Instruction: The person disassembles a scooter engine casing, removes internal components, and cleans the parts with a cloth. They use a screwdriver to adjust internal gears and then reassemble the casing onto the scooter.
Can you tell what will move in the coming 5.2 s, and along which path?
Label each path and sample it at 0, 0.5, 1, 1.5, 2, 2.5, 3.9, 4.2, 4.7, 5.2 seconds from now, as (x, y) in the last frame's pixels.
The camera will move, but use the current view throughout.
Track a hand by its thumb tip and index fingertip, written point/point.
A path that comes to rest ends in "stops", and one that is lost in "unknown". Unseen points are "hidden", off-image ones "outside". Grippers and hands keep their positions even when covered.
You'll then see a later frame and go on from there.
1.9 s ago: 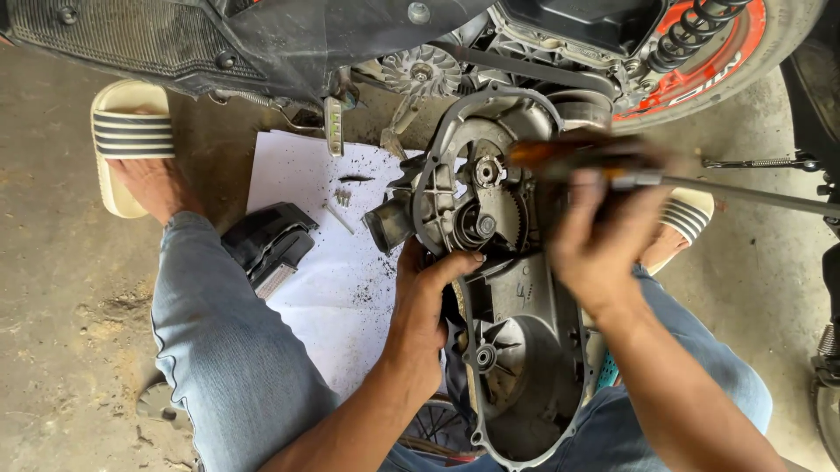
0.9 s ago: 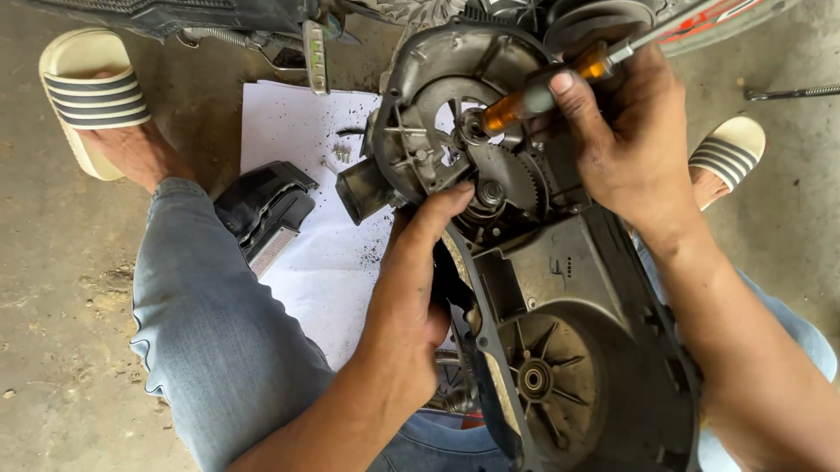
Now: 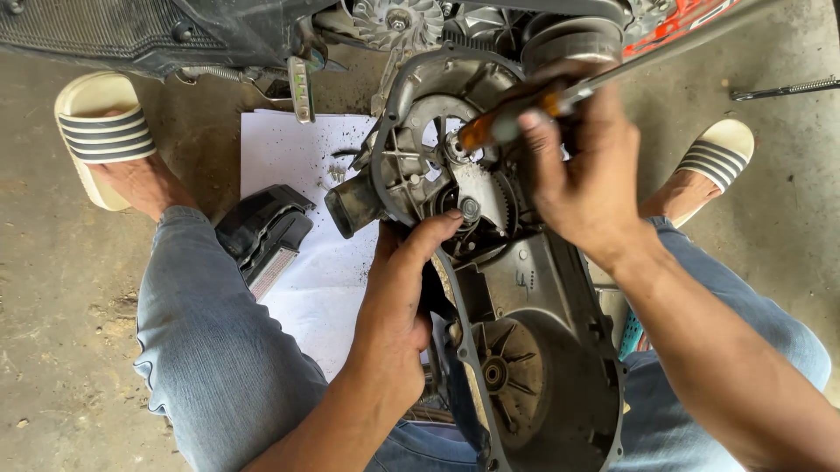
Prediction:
black and grey metal engine casing cover: (496, 262) (502, 262) (500, 259) (506, 267) (502, 265) (504, 271) (518, 273) (522, 274) (516, 279) (516, 280)
long screwdriver with orange handle: (577, 93) (614, 92) (622, 90) (591, 113) (677, 93) (598, 116) (587, 82) (577, 81) (604, 88) (584, 119)
left hand: (456, 229)/(434, 203) (465, 231)/(437, 197) (466, 234)/(440, 201) (474, 240)/(451, 206) (477, 245)/(452, 216) (477, 248)/(446, 212) (462, 241)/(457, 240) (458, 238)/(454, 236) (467, 247)/(453, 239) (472, 247)/(469, 245)
right hand: (536, 117)/(553, 73) (557, 108)/(583, 64) (551, 116)/(590, 69) (531, 136)/(565, 106) (564, 121)/(596, 88) (528, 139)/(562, 113) (513, 121)/(543, 79) (503, 124)/(536, 83) (518, 121)/(553, 93) (524, 138)/(542, 127)

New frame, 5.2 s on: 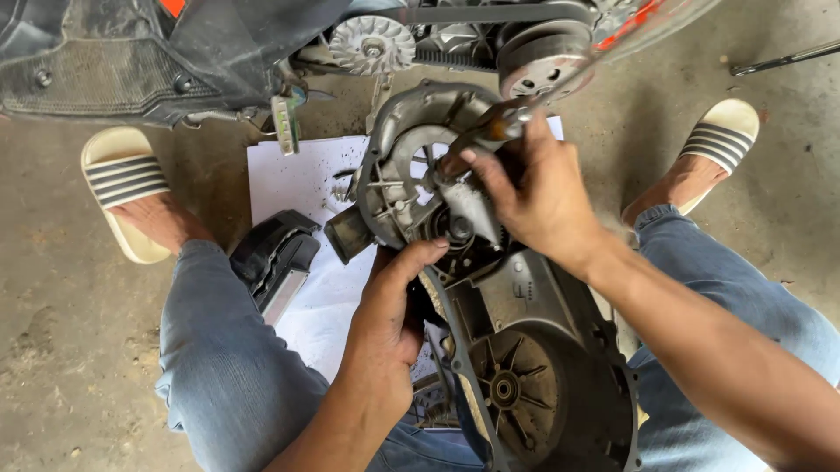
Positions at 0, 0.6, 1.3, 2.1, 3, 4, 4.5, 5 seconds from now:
black and grey metal engine casing cover: (492, 278) (474, 283) (449, 277) (455, 252) (490, 204) (555, 165) (555, 135) (528, 129)
long screwdriver with orange handle: (522, 114) (712, 78) (521, 332) stops
left hand: (438, 251)/(448, 247) (419, 266)/(419, 251) (435, 282)/(406, 250) (422, 258)/(411, 258) (400, 254)/(405, 245) (441, 193)/(459, 167) (327, 164)/(355, 174) (348, 72)/(371, 107)
right hand: (481, 137)/(496, 124) (610, 113)/(625, 103) (491, 258)/(483, 264) (454, 312)/(468, 295) (539, 217)/(556, 209) (748, 231)/(735, 214) (779, 119)/(721, 103) (684, 84)/(661, 93)

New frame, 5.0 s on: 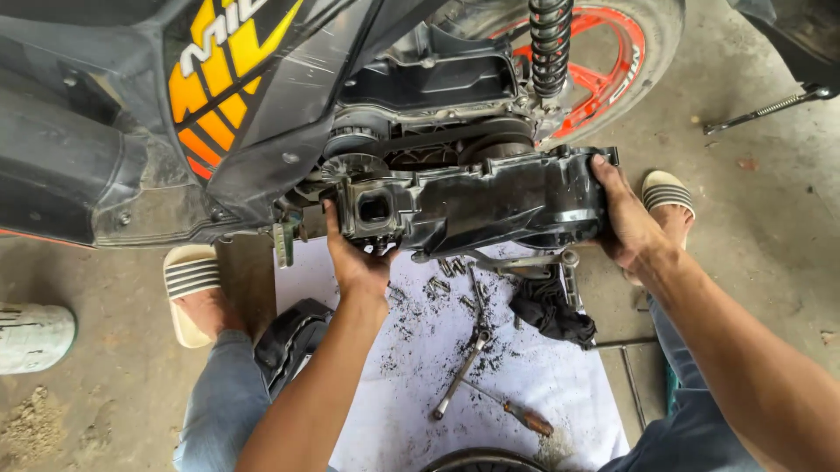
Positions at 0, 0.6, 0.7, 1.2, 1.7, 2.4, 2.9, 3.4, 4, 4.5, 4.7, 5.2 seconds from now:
black and grey metal engine casing cover: (475, 207) (449, 210) (445, 202) (438, 178) (442, 164) (436, 159) stops
left hand: (319, 192)/(353, 205) (311, 195)/(342, 208) (308, 183)/(341, 198) (305, 164)/(337, 182) (313, 156)/(317, 187) (331, 164)/(307, 196) (331, 158)/(309, 194) (336, 153)/(313, 193) (337, 155)/(311, 192) (333, 159)/(311, 192) (331, 161)/(309, 195) (331, 162)/(324, 203)
right hand: (596, 158)/(596, 159) (548, 154)/(557, 177) (545, 143)/(549, 168) (536, 135)/(535, 162) (536, 120)/(528, 143) (526, 109)/(525, 148) (535, 111)/(527, 151) (524, 126)/(529, 162) (520, 122)/(528, 161) (515, 127)/(529, 163) (503, 138)/(534, 152) (520, 149)/(527, 162)

